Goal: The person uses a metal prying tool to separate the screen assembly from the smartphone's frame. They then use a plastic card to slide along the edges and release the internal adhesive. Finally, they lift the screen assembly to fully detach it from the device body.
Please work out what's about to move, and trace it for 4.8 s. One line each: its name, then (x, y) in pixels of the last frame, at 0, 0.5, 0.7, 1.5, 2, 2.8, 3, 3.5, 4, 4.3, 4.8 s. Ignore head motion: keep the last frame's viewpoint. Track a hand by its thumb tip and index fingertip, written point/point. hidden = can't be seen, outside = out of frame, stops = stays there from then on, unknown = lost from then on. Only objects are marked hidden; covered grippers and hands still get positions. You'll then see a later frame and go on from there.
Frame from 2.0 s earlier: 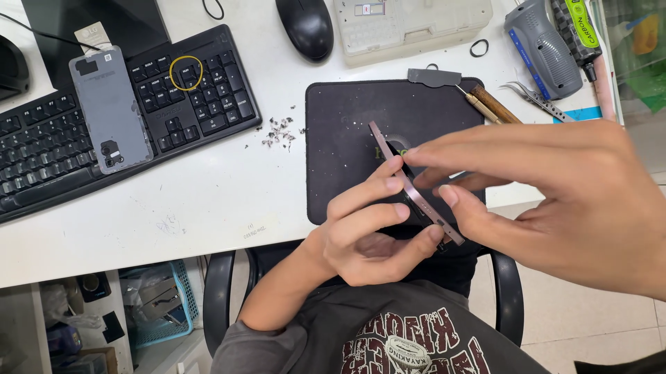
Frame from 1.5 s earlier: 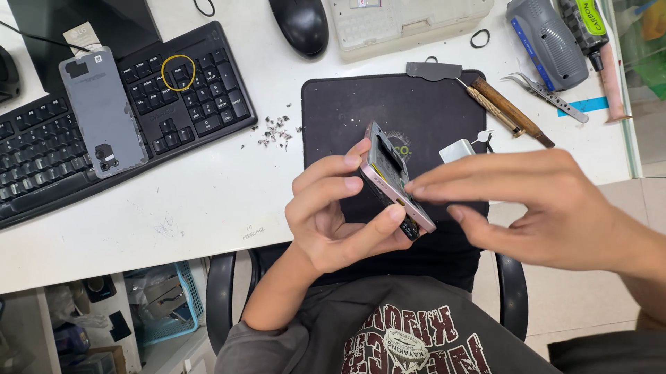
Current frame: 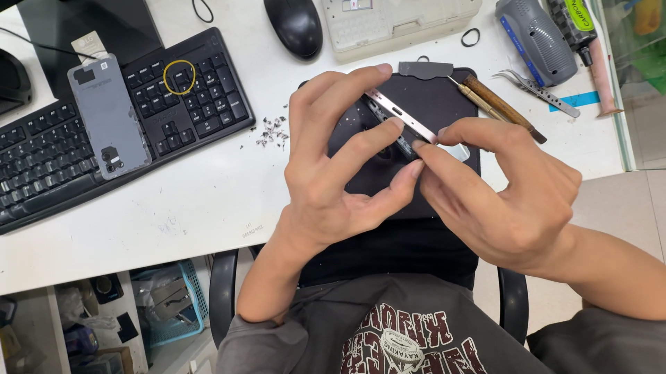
pink-framed smartphone: (399, 125) (408, 126) (401, 135) (414, 179) (425, 192) (419, 190) (416, 185) (406, 179) (408, 180) stops
left hand: (412, 165)/(393, 129) (422, 169)/(409, 128) (418, 168)/(402, 133) (436, 243)/(440, 263) (448, 248)/(452, 258) (438, 241)/(460, 240) (435, 253)/(454, 238) (431, 249)/(444, 230) (432, 251)/(447, 229) (430, 243)/(441, 229) (424, 245)/(436, 232)
right hand: (428, 162)/(422, 137) (438, 170)/(438, 149) (484, 189)/(489, 180) (459, 229)/(441, 190) (480, 269)/(457, 196) (470, 240)/(443, 191) (459, 228)/(434, 185) (453, 224)/(425, 184) (412, 204)/(422, 188) (409, 201)/(432, 202) (418, 202)/(440, 204)

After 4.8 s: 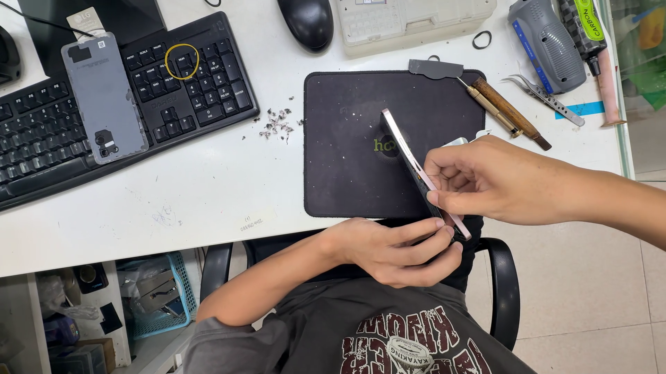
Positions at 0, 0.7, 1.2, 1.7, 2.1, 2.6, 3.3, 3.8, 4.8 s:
pink-framed smartphone: (424, 179) (421, 176) (419, 178) (426, 175) (426, 173) (417, 171) (431, 161) (429, 165) (428, 153)
left hand: (431, 248)/(445, 236) (432, 244)/(449, 233) (430, 245)/(445, 238) (419, 229)/(440, 236) (423, 237)/(440, 237) (423, 241)/(443, 249) (440, 207)/(439, 165) (438, 204)/(436, 169) (450, 195)/(431, 158)
right hand: (428, 204)/(450, 208) (436, 204)/(448, 199) (428, 207)/(437, 195) (430, 203)/(441, 198) (430, 203)/(445, 199) (431, 203)/(438, 198) (448, 198)/(442, 178) (451, 191)/(443, 176) (406, 193)/(451, 162)

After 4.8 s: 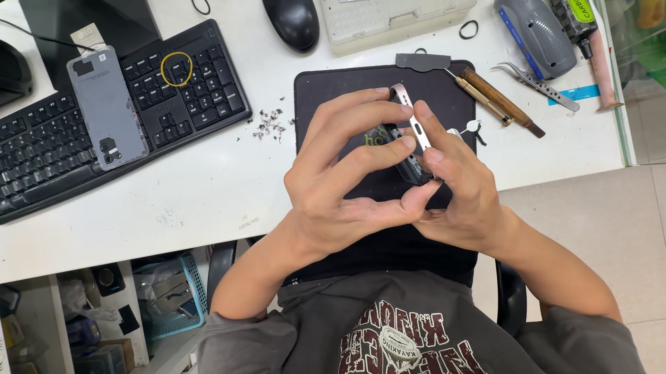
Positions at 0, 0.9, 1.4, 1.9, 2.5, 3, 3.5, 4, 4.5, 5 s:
pink-framed smartphone: (409, 140) (427, 200) (412, 178) (399, 141) (399, 139) (409, 131) (415, 133) (415, 136) (421, 136) (445, 153)
left hand: (432, 181)/(407, 144) (443, 284)/(473, 299) (414, 224)/(441, 258) (404, 176)/(389, 96) (405, 185)/(385, 95) (435, 191)/(390, 97) (440, 196)/(394, 101) (441, 198)/(398, 103) (440, 187)/(381, 99) (440, 191)/(406, 111)
right hand: (396, 183)/(431, 147) (497, 235)/(434, 188) (429, 231)/(395, 158) (407, 198)/(386, 110) (414, 203)/(397, 112) (436, 155)/(425, 73) (436, 139)/(435, 72) (445, 128)/(430, 80) (474, 136)/(467, 102) (515, 153)/(466, 100)

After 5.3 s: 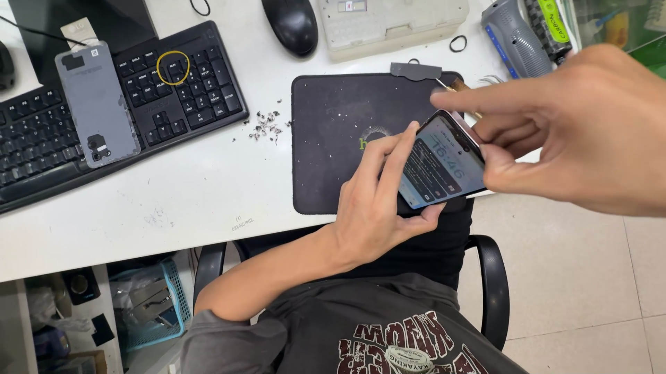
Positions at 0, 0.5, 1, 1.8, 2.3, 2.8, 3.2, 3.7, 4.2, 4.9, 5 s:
pink-framed smartphone: (438, 163) (448, 178) (451, 196) (423, 204) (391, 199) (393, 203) (401, 196) (417, 180) (403, 128) stops
left hand: (435, 205)/(412, 123) (419, 194)/(415, 144) (419, 206)/(430, 161) (412, 225)/(400, 146) (366, 231)/(404, 164) (353, 210)/(409, 171) (365, 213)/(405, 184) (421, 237)/(398, 158) (418, 176)/(409, 134) (422, 173)/(419, 149) (419, 170)/(417, 151)
right hand: (491, 150)/(445, 93) (498, 159)/(461, 129) (501, 179)/(464, 162) (492, 181)/(445, 151) (430, 274)/(430, 177) (407, 287)/(402, 226) (403, 278)/(355, 261) (394, 227)/(393, 124) (417, 175)/(415, 101) (434, 150)/(426, 102) (434, 149)/(427, 102)

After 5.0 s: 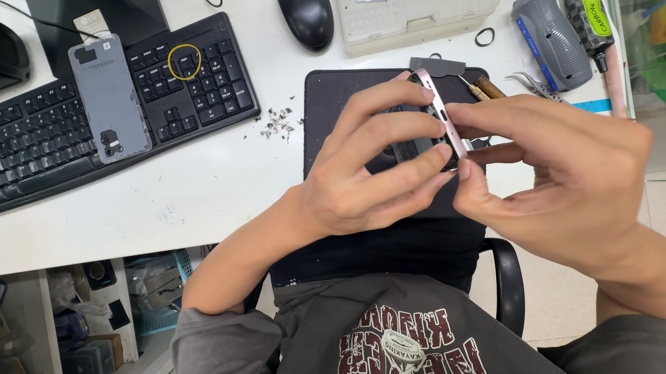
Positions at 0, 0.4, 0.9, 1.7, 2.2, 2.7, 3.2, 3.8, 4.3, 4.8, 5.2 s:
pink-framed smartphone: (434, 125) (439, 124) (427, 189) (382, 198) (413, 207) (412, 202) (410, 198) (410, 195) (413, 191) (415, 185) (415, 174)
left hand: (442, 174)/(443, 155) (442, 168)/(441, 144) (442, 216)/(401, 136) (390, 279)/(340, 233) (410, 268)/(433, 282) (403, 239)/(434, 269) (402, 239)/(431, 269) (414, 276)/(435, 261) (416, 269)/(429, 261) (414, 253)/(441, 259) (400, 237)/(458, 244)
right hand: (463, 153)/(459, 101) (461, 150)/(468, 108) (449, 223)/(460, 192) (386, 270)/(389, 247) (449, 283)/(444, 227) (428, 236)/(423, 220) (420, 223)/(423, 221) (424, 219)/(422, 192) (424, 221)/(421, 182) (426, 220)/(422, 156) (433, 210)/(424, 152)

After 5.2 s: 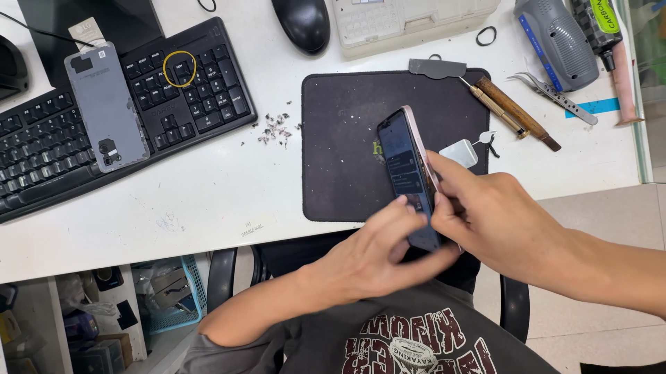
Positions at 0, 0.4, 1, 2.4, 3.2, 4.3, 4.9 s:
pink-framed smartphone: (412, 177) (412, 144) (418, 156) (423, 157) (424, 155) (416, 139) (422, 138)
left hand: (399, 241)/(457, 249) (436, 195)/(377, 101) (424, 199)/(389, 103) (474, 201)/(406, 95) (456, 205)/(374, 88) (424, 199)/(367, 75) (423, 203)/(385, 63)
right hand: (431, 213)/(422, 153) (442, 195)/(431, 139) (440, 213)/(420, 136) (455, 154)/(446, 106) (465, 155)/(437, 113) (468, 116)/(430, 76) (472, 117)/(444, 73)

